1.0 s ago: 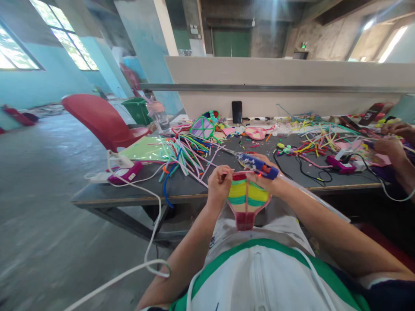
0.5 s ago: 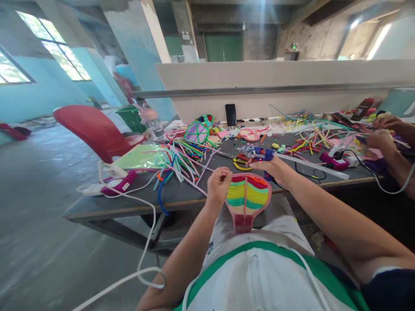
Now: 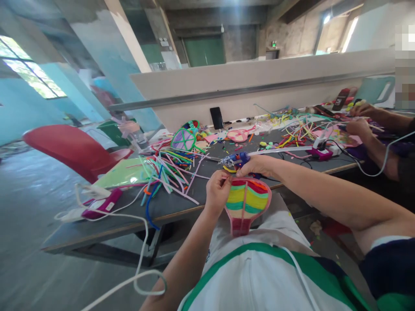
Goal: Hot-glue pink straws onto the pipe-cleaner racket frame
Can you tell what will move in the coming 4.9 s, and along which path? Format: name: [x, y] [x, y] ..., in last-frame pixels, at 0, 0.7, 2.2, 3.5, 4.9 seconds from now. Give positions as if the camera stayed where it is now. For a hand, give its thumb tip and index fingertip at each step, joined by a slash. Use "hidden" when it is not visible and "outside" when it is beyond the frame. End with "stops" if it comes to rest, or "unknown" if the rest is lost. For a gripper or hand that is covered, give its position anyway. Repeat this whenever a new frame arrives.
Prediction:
pink-rimmed striped pipe-cleaner racket: [245, 201] [247, 201] [240, 157] [236, 154] [235, 152]
blue hot glue gun: [237, 161] [240, 162] [262, 141] [255, 138] [248, 141]
left hand: [231, 177]/[230, 180] [231, 182]/[229, 175] [234, 154]/[237, 152] [241, 140]/[244, 140] [236, 145]/[239, 145]
right hand: [239, 178]/[238, 174] [243, 179]/[241, 173] [253, 149]/[253, 145] [247, 146]/[247, 144] [240, 147]/[240, 149]

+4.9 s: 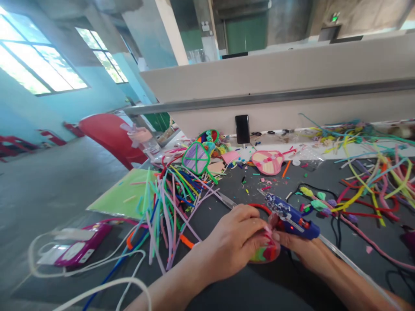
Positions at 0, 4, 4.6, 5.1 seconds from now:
pink-rimmed striped pipe-cleaner racket: [261, 247] hidden [246, 252] [259, 253]
blue hot glue gun: [290, 217] hidden [282, 223] [291, 217]
green and purple pipe-cleaner racket: [196, 159] [200, 159] [203, 169] [203, 169]
left hand: [266, 240]/[271, 234] [200, 178]/[195, 163] [258, 232]/[264, 230] [255, 230]/[261, 233]

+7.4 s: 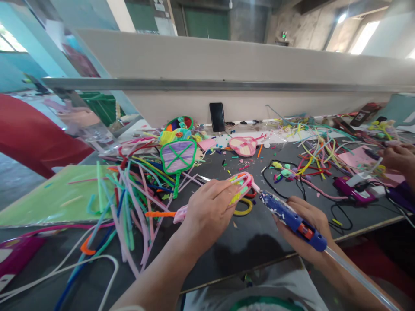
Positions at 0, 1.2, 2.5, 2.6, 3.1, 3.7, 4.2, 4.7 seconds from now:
pink-rimmed striped pipe-cleaner racket: [233, 190] [237, 190] [238, 191] [238, 191] [237, 194] [237, 192] [235, 193] [233, 200]
blue hot glue gun: [293, 221] [289, 228] [284, 225] [283, 228] [287, 225] [281, 228] [279, 233] [293, 172]
left hand: [236, 197]/[241, 189] [236, 197]/[242, 190] [237, 196]/[242, 190] [236, 196]/[242, 189] [237, 196]/[241, 193] [236, 196]/[240, 193] [234, 194]/[238, 193] [232, 198]/[233, 198]
right hand: [280, 218]/[289, 229] [275, 226]/[291, 236] [274, 226]/[287, 233] [273, 228]/[284, 235] [276, 226]/[290, 232] [273, 228]/[280, 232] [269, 233]/[278, 237] [272, 181]/[272, 181]

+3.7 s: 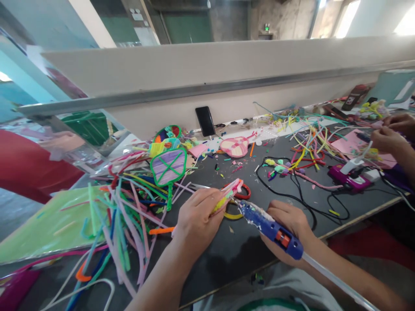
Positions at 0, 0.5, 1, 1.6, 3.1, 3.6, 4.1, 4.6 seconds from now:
pink-rimmed striped pipe-cleaner racket: [224, 199] [223, 199] [220, 208] [224, 215] [226, 216] [228, 217] [231, 216] [233, 215]
blue hot glue gun: [272, 230] [270, 235] [276, 171] [252, 178] [249, 183] [249, 183] [249, 182] [258, 183]
left hand: [224, 202]/[228, 199] [221, 201]/[226, 199] [218, 206]/[220, 205] [227, 211]/[229, 209] [229, 211]/[228, 202] [226, 211]/[231, 205] stops
right hand: [265, 231]/[271, 234] [261, 237]/[270, 240] [255, 184]/[256, 183] [240, 198]/[243, 197] [238, 204]/[239, 200] [237, 203]/[238, 201] [239, 203]/[238, 200] [245, 199]/[244, 197]

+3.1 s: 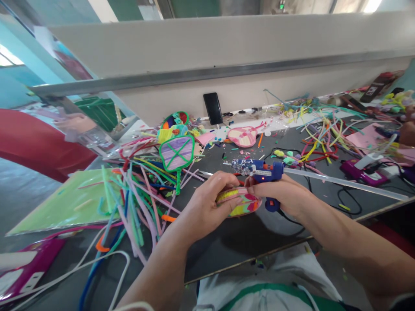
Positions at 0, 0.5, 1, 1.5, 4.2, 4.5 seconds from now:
pink-rimmed striped pipe-cleaner racket: [236, 202] [239, 203] [241, 203] [244, 202] [231, 195] [209, 182]
blue hot glue gun: [261, 171] [261, 171] [261, 170] [270, 172] [268, 162] [277, 155]
left hand: [239, 198]/[239, 188] [236, 197]/[242, 192] [235, 197]/[242, 194] [234, 196]/[241, 193] [226, 179]/[226, 176] [203, 162]/[201, 160]
right hand: [250, 192]/[249, 187] [248, 190]/[248, 188] [250, 190]/[249, 188] [255, 187]/[254, 185] [259, 160]/[258, 162] [265, 153]/[264, 153]

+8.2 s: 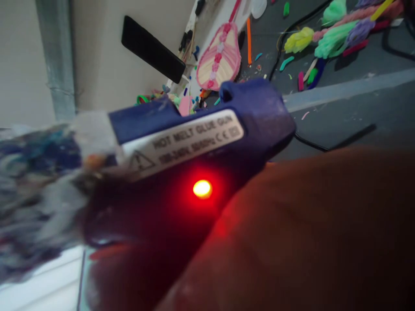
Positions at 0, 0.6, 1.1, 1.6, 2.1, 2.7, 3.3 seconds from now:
pink-rimmed striped pipe-cleaner racket: hidden [221, 230] [227, 236] [232, 238] [231, 230] [230, 226] [228, 227]
blue hot glue gun: hidden [226, 141] [225, 153] [222, 157] [230, 147] [221, 155] [218, 159]

